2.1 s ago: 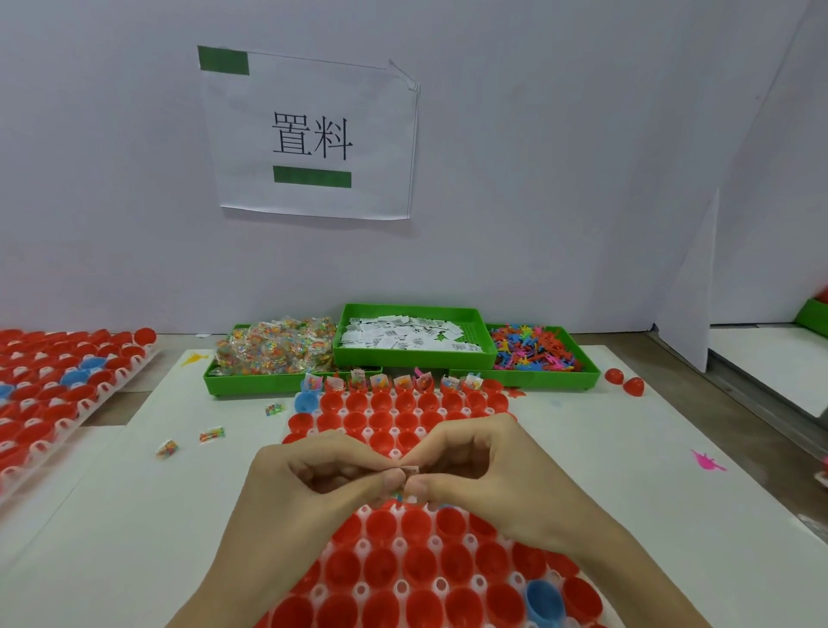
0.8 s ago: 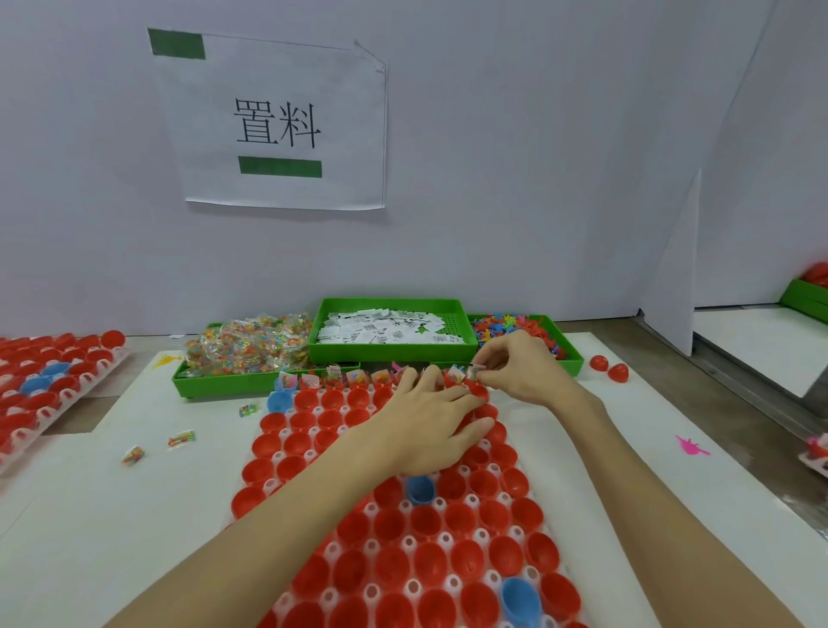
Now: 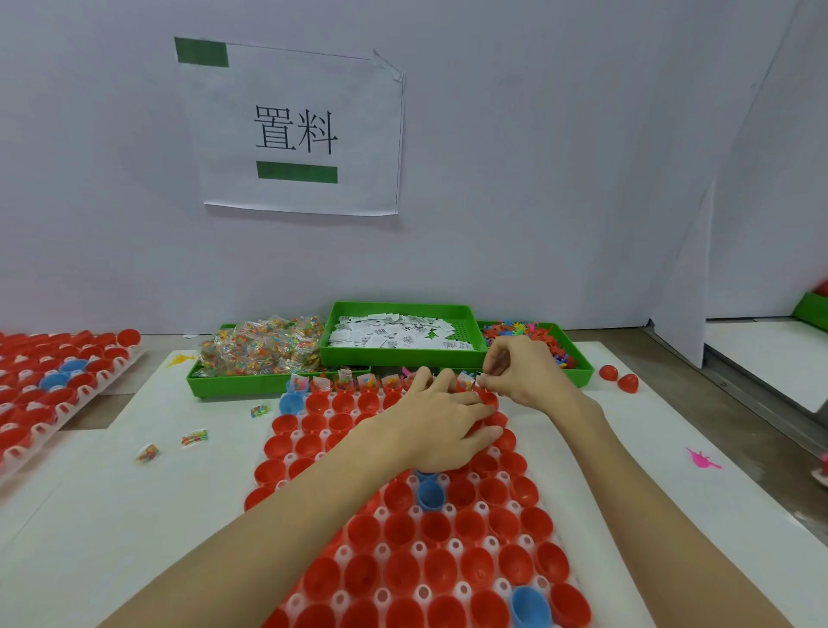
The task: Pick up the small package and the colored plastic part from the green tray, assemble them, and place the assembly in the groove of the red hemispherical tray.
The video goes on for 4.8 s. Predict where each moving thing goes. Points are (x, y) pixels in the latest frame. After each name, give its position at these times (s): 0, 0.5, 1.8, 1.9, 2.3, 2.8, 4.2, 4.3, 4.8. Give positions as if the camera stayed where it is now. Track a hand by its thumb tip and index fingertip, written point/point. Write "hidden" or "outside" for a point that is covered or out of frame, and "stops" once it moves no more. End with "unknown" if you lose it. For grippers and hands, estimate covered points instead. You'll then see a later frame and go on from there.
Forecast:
left hand: (497, 422)/(488, 404) (497, 421)/(488, 405) (482, 395)/(484, 389) (446, 384)/(453, 378) (259, 386)/(269, 360) (270, 377)/(272, 377) (267, 420)/(259, 428) (280, 420)/(270, 428) (282, 423)/(277, 421)
right hand: (482, 382)/(488, 372) (501, 378)/(483, 388) (480, 351)/(479, 359) (484, 349)/(479, 361) (445, 365)/(432, 383) (452, 378)/(442, 398) (472, 335)/(453, 322) (464, 319)/(451, 311) (448, 337)/(454, 340)

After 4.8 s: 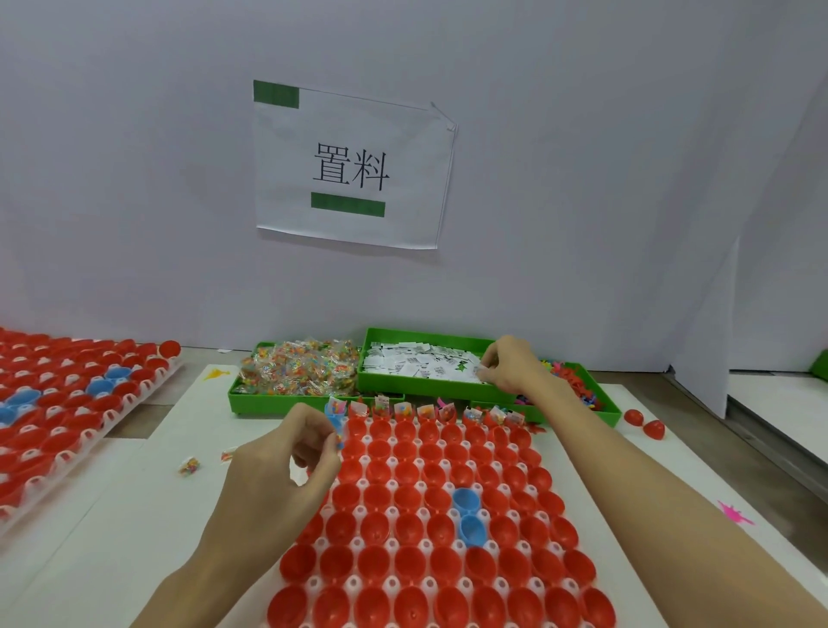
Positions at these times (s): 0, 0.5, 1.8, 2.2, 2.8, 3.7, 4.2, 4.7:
small candy packet with paper slip: hidden (353, 434) (420, 486) (415, 484) (397, 472) (391, 469) (410, 490) (404, 494)
left hand: (336, 447)/(337, 444) (359, 452)/(347, 444) (404, 494)/(410, 470) (402, 495)/(402, 475) (393, 481)/(381, 478) (390, 477)/(381, 469) (409, 499)/(399, 477) (402, 509)/(406, 464)
right hand: (481, 371)/(485, 373) (486, 359)/(483, 361) (426, 486)/(412, 480) (470, 468)/(439, 475) (550, 399)/(543, 389) (567, 364)/(559, 358) (440, 474)/(434, 462) (417, 499)/(398, 482)

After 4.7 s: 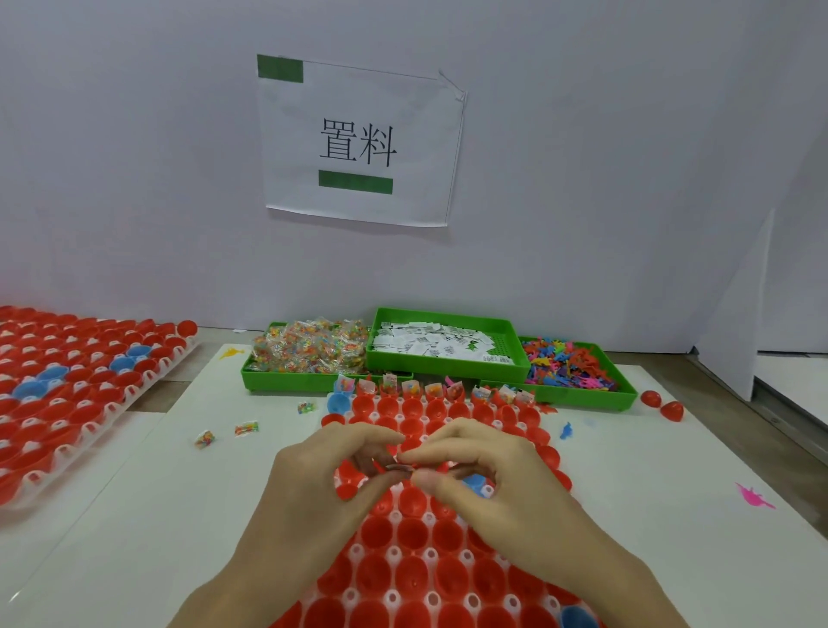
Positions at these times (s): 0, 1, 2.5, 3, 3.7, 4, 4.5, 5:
small candy packet with paper slip: (402, 467) (350, 403) hidden hidden (333, 422) stops
left hand: (403, 483)/(406, 439) (344, 447)/(336, 462) (334, 461)/(348, 448) (334, 462)/(340, 456) (325, 449)/(341, 427) stops
right hand: (416, 473)/(399, 456) (352, 404)/(350, 399) (326, 424)/(332, 413) (330, 416)/(335, 410) (545, 400)/(514, 398) (472, 422)/(444, 398) (473, 413)/(457, 392) (477, 376)/(462, 375)

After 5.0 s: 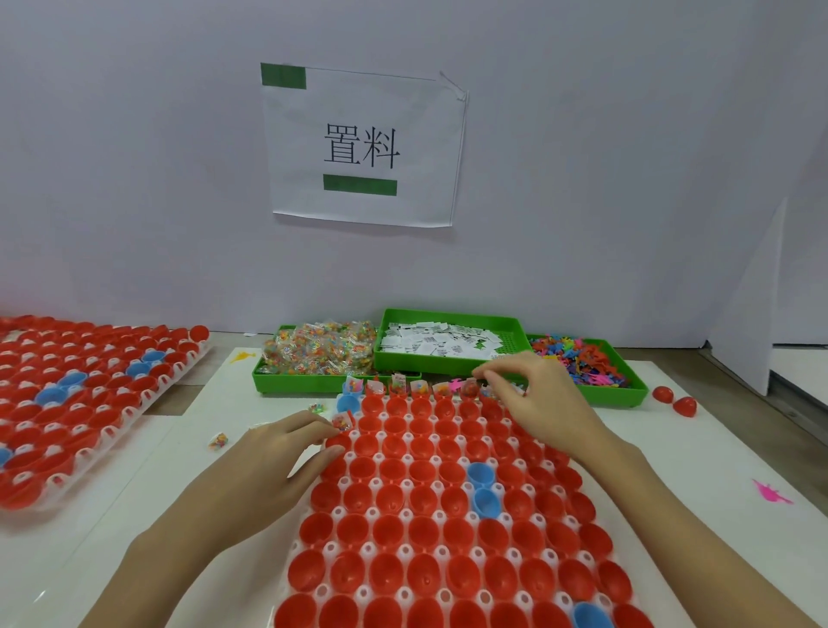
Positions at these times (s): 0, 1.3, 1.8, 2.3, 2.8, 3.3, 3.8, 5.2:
pink plastic toy: (457, 385) (467, 369) (465, 384) stops
left hand: (338, 450)/(353, 429) (335, 454)/(349, 434) (337, 453)/(347, 434) (336, 453)/(347, 433) (335, 454)/(347, 433) (336, 442)/(348, 436) (338, 364)/(346, 357) (360, 429)/(367, 410)
right hand: (484, 375)/(470, 374) (468, 370)/(472, 370) (469, 381)/(469, 382) (469, 374)/(466, 377) (469, 374)/(461, 378) (487, 366)/(476, 368) (509, 408)/(495, 412) (503, 352)/(495, 352)

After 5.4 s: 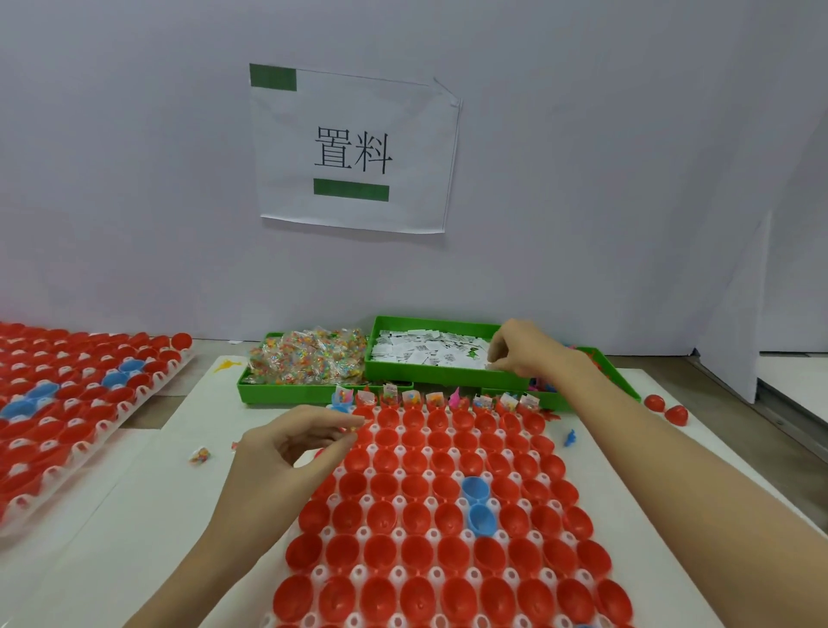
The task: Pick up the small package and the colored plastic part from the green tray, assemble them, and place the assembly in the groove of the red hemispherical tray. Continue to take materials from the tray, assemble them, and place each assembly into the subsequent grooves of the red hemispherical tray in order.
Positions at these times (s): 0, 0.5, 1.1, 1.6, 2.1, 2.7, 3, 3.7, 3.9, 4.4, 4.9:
small orange candy packet: hidden hidden (362, 432) (408, 467) (388, 458) (374, 453) (374, 455) (395, 466) (406, 479) (422, 489) (396, 428)
white paper slip: hidden (494, 352) (451, 390) (416, 481) hidden hidden hidden hidden hidden hidden hidden
blue plastic toy: hidden hidden hidden hidden hidden hidden hidden (428, 455) (418, 474) hidden hidden
left hand: (349, 443)/(360, 424) (354, 444)/(366, 423) (363, 447)/(356, 433) (405, 479)/(404, 450) (395, 474)/(395, 448) (380, 463)/(379, 434) (381, 465)/(379, 437) (399, 478)/(393, 427) (407, 489)/(403, 436) (414, 495)/(424, 453) (366, 457)/(361, 469)
right hand: (492, 367)/(495, 366) (494, 350)/(490, 350) (458, 390)/(450, 378) (430, 467)/(415, 460) (557, 387)/(544, 379) (558, 383)/(561, 379) (568, 379)/(562, 378) (438, 443)/(432, 434) (420, 460)/(416, 456) (422, 503)/(416, 484) (403, 430)/(401, 418)

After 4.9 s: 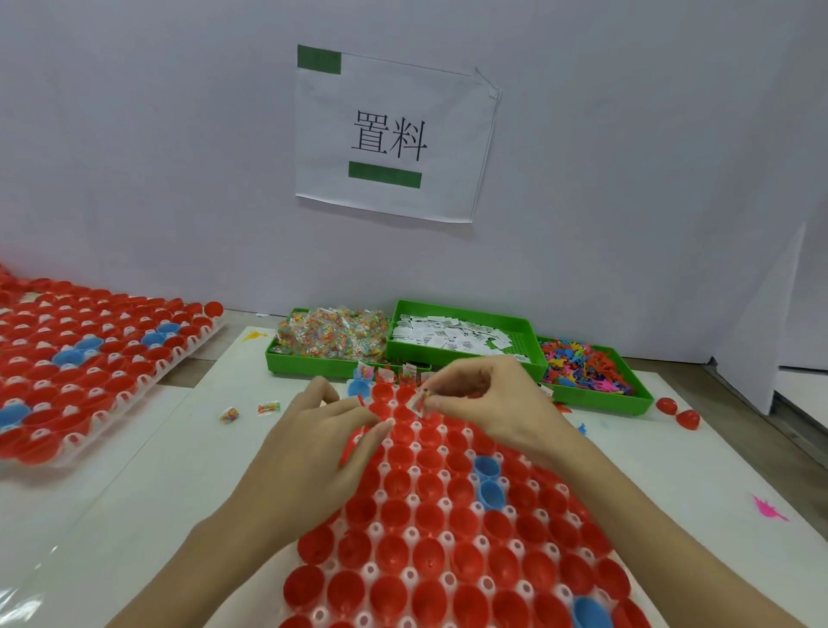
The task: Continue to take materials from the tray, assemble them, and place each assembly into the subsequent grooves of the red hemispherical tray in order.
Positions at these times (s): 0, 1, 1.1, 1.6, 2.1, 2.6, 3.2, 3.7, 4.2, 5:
small orange candy packet: (418, 401) (375, 413) (375, 413) (376, 411) (380, 410) (380, 410) (380, 410) (380, 410) hidden hidden
small clear candy packet: hidden hidden hidden hidden hidden hidden hidden (366, 352) (382, 403) (389, 402)
left hand: (390, 424)/(382, 437) (389, 437)/(393, 435) (387, 438)/(392, 435) (388, 440)/(396, 430) (386, 433)/(395, 431) (340, 364)/(355, 369) (354, 350)/(350, 342) (374, 359)/(373, 356) (392, 411)/(383, 403) (379, 405)/(389, 401)
right hand: (424, 404)/(423, 393) (376, 401)/(376, 398) (382, 399)/(377, 397) (374, 400)/(376, 397) (509, 390)/(491, 403) (519, 386)/(500, 398) (530, 384)/(512, 396) (534, 386)/(515, 396) (538, 389)/(520, 393) (511, 352)/(515, 356)

